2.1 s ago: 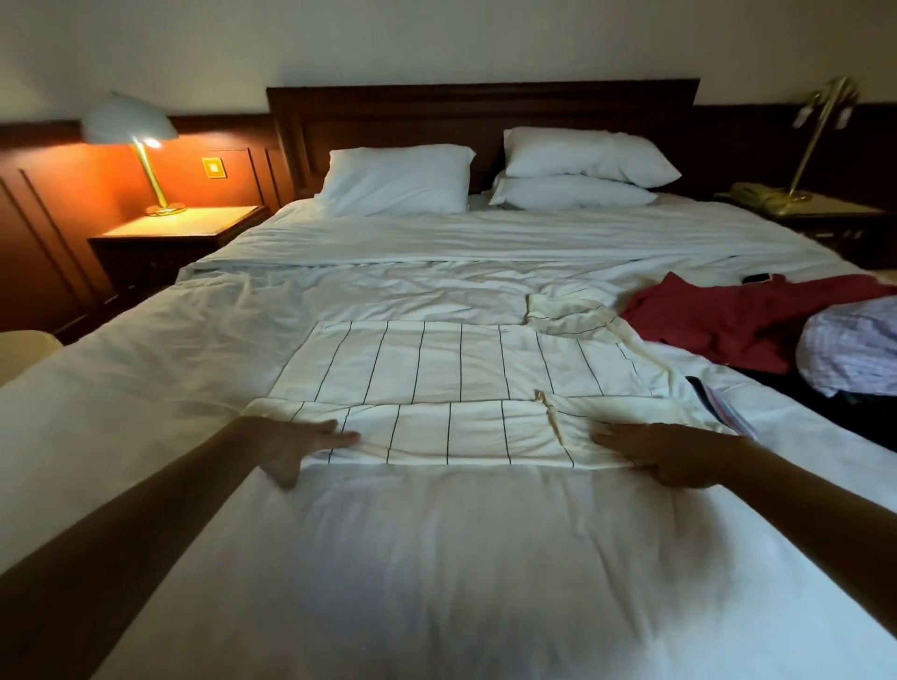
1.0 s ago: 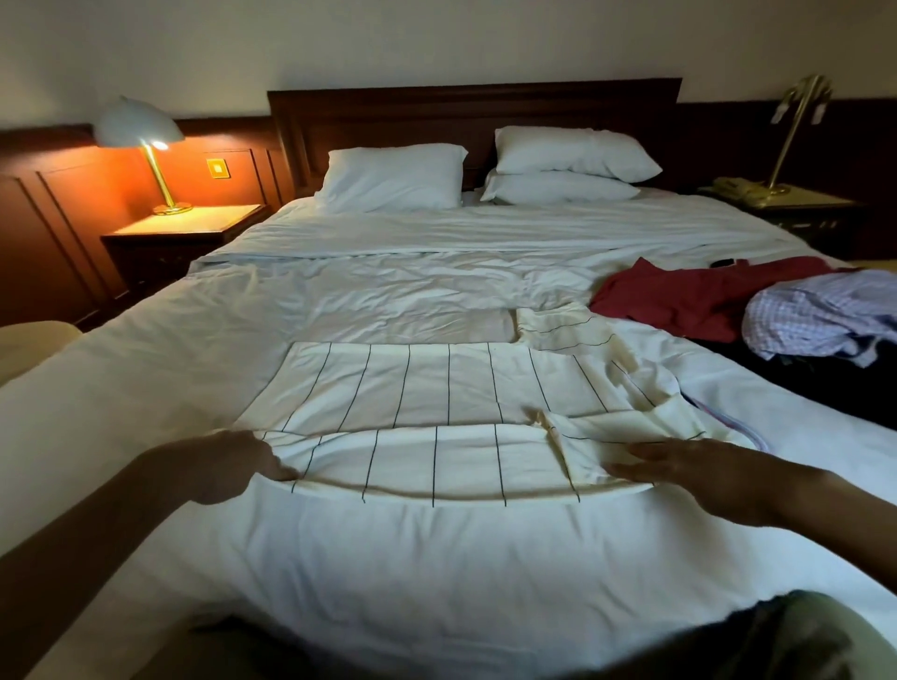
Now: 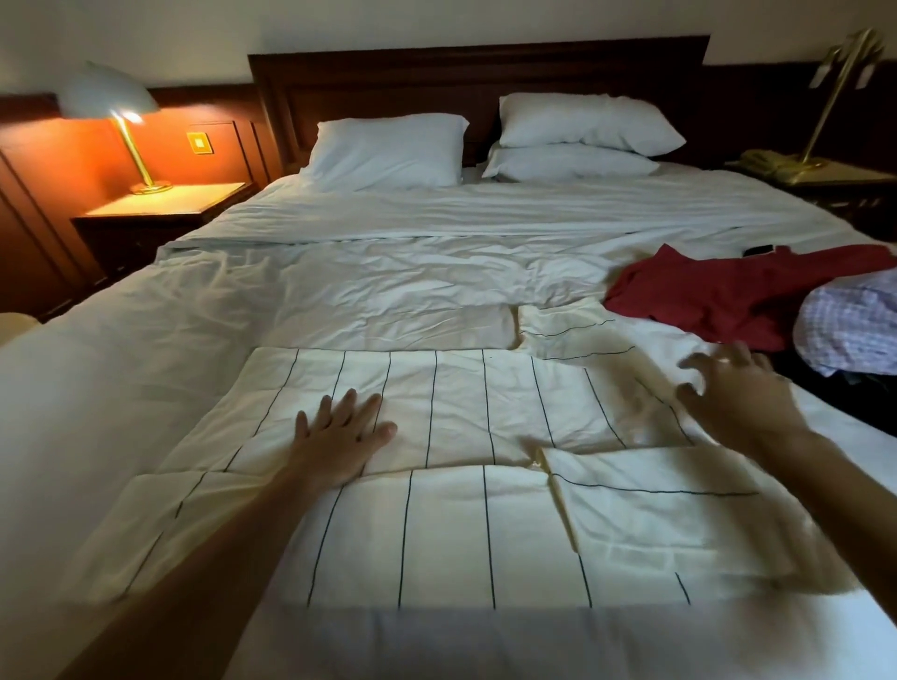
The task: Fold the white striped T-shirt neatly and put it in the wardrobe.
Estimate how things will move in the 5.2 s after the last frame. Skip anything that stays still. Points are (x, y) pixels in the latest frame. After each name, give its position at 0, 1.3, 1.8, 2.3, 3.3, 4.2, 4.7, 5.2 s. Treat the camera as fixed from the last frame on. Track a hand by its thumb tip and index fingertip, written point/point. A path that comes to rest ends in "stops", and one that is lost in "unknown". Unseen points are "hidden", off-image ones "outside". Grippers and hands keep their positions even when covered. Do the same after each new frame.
white striped polo shirt: (476, 465) (448, 481) (454, 482) (458, 483) (487, 486) stops
left hand: (389, 428)/(377, 394) (263, 392)/(276, 394) (223, 428)/(227, 420) (241, 440)/(258, 432) (599, 431)/(561, 441) (578, 376)/(569, 369) (553, 361)/(557, 370) (558, 381)/(577, 392)
right hand: (685, 386)/(688, 365) (626, 388)/(617, 377) (663, 414)/(666, 418) (665, 425)/(631, 421) (616, 384)/(624, 361) (629, 449)/(611, 409) (635, 373)/(684, 405) (655, 392)/(657, 423)

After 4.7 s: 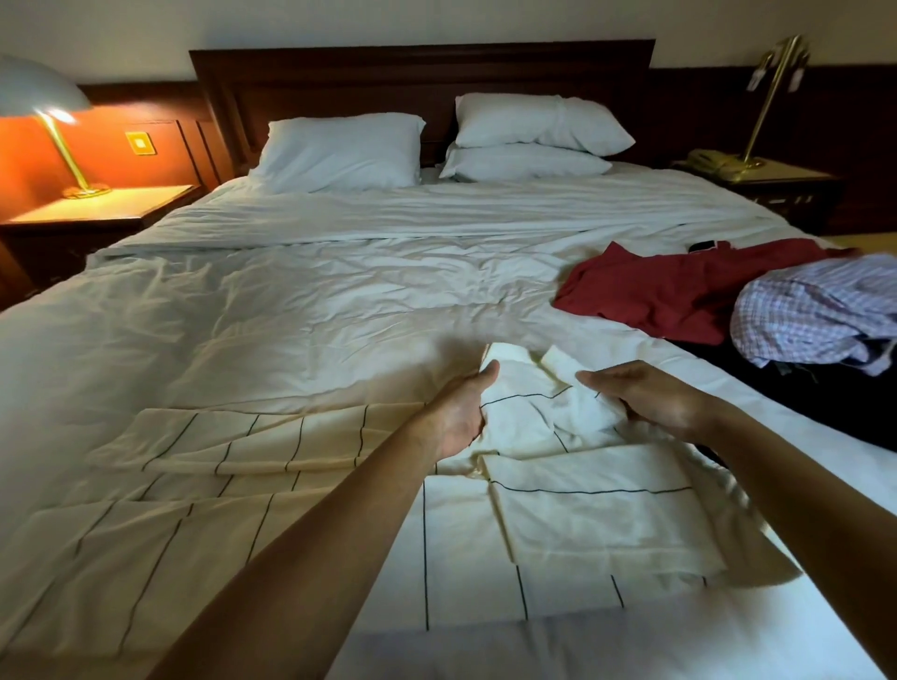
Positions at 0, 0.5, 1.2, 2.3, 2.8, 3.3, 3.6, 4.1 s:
white striped polo shirt: (437, 499) (434, 501) (434, 501) (436, 501) (424, 501) (404, 504) stops
left hand: (498, 363)/(503, 373) (502, 384)/(522, 394) (513, 407)/(509, 398) (474, 407)/(464, 387) (375, 397)/(354, 412) (281, 424)/(275, 419) (280, 430)/(287, 412) (272, 417)/(260, 424)
right hand: (576, 373)/(622, 404) (596, 391)/(599, 423) (609, 362)/(612, 394) (621, 404)/(608, 367) (501, 408)/(507, 399) (459, 397)/(474, 420) (458, 392)/(475, 407) (445, 397)/(459, 415)

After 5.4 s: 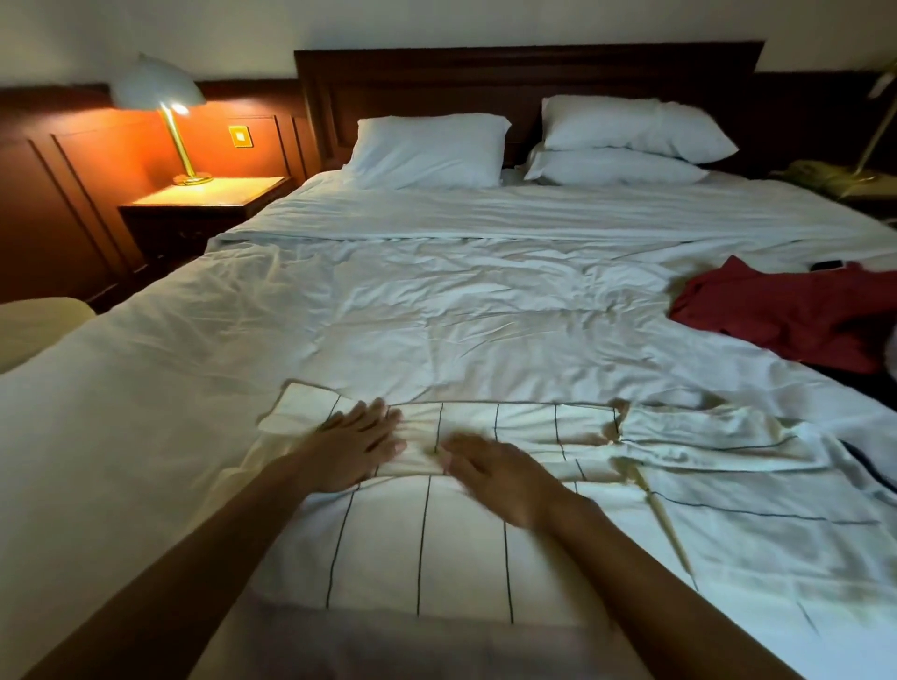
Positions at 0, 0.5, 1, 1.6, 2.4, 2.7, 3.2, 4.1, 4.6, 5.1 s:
white striped polo shirt: (561, 484) (548, 510) (540, 503) (548, 499) (625, 506) (677, 509) (671, 509) (664, 508) stops
left hand: (398, 447)/(401, 424) (296, 438)/(326, 435) (339, 455)/(338, 426) (278, 442)/(281, 437) (478, 385)/(459, 340) (668, 451)/(655, 419) (550, 460)/(526, 441) (502, 447)/(494, 407) (510, 476)/(499, 454) (546, 507)/(530, 459)
right hand: (440, 453)/(442, 451) (533, 465)/(524, 447) (490, 482)/(501, 449) (477, 497)/(483, 449) (630, 448)/(624, 412) (695, 506)/(692, 500) (662, 461)/(655, 420) (541, 440)/(590, 410) (546, 513)/(555, 458) (581, 561)/(585, 519)

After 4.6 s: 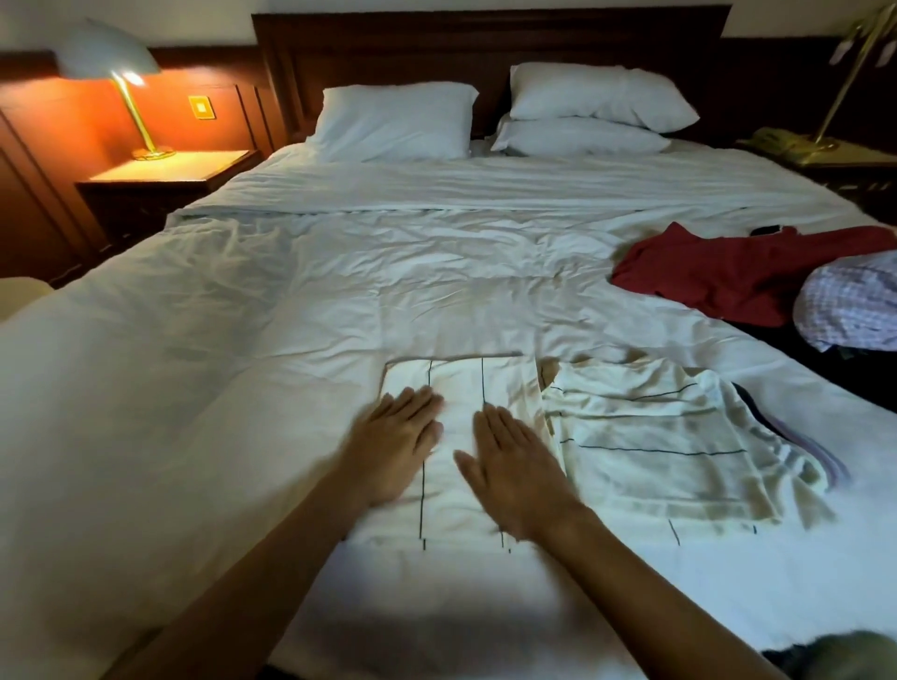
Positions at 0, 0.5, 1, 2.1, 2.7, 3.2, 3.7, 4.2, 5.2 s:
white striped polo shirt: (575, 449) (575, 449) (558, 442) (467, 450) (459, 454) (462, 457) (520, 448) (515, 446) (513, 445)
left hand: (438, 426)/(435, 409) (459, 447)/(459, 410) (473, 422)/(469, 391) (331, 363)/(404, 378) (356, 396)/(364, 396) (408, 420)/(409, 392) (503, 355)/(463, 324) (462, 430)/(432, 398) (475, 425)/(462, 382)
right hand: (459, 452)/(479, 408) (491, 493)/(504, 461) (709, 387)/(749, 392) (392, 306)/(403, 280) (488, 362)/(479, 356) (478, 370)/(516, 377) (588, 420)/(596, 420) (600, 461)/(609, 432) (628, 396)/(628, 415)

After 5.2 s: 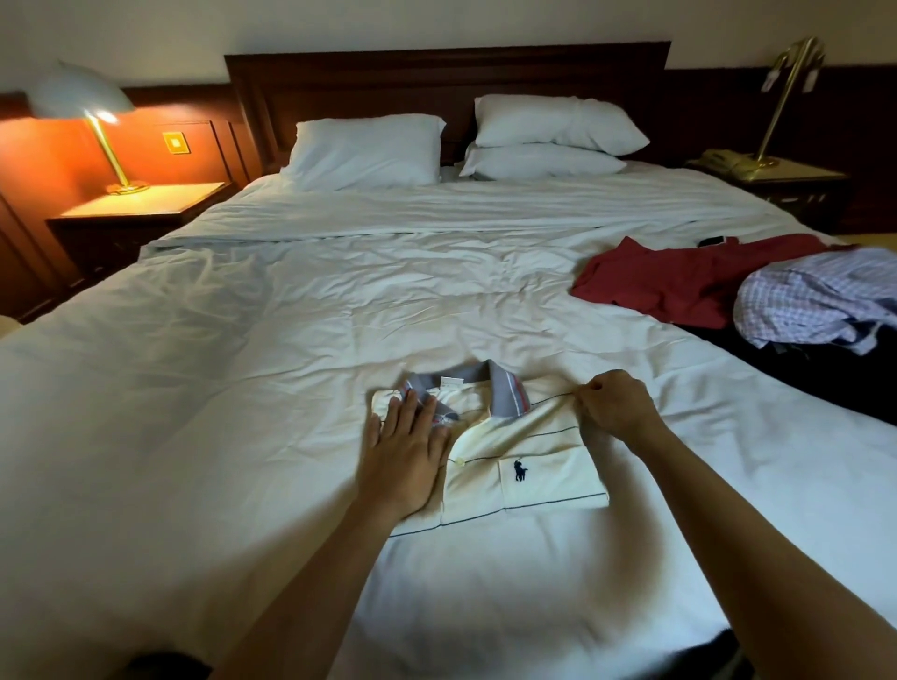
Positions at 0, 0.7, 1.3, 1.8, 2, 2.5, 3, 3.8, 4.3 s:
left hand: (441, 431)/(430, 393) (441, 434)/(430, 397) (435, 426)/(417, 409) (402, 399)/(383, 394) (417, 382)/(396, 363) (429, 398)/(440, 396) (429, 402)/(425, 375) (395, 423)/(387, 403) (386, 396)/(376, 395)
right hand: (584, 396)/(585, 415) (566, 480)/(592, 500) (580, 434)/(594, 460) (552, 392)/(560, 378) (551, 378)/(554, 354) (483, 436)/(480, 417) (457, 405)/(458, 369) (523, 434)/(515, 425) (540, 376)/(554, 379)

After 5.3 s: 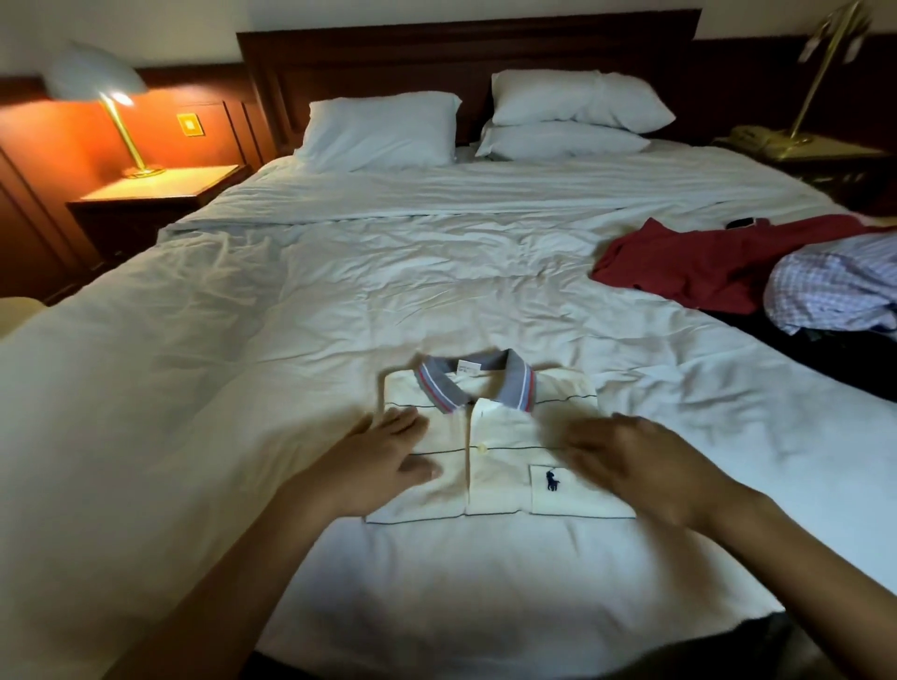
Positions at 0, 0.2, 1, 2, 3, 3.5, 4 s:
white striped polo shirt: (493, 446) (493, 446) (493, 446) (353, 59) hidden hidden hidden
left hand: (448, 472)/(432, 408) (497, 468)/(464, 421) (435, 405)/(415, 376) (303, 107)/(291, 70) unknown
right hand: (562, 448)/(554, 434) (495, 475)/(508, 446) (540, 404)/(553, 375) (413, 25)/(441, 95) unknown

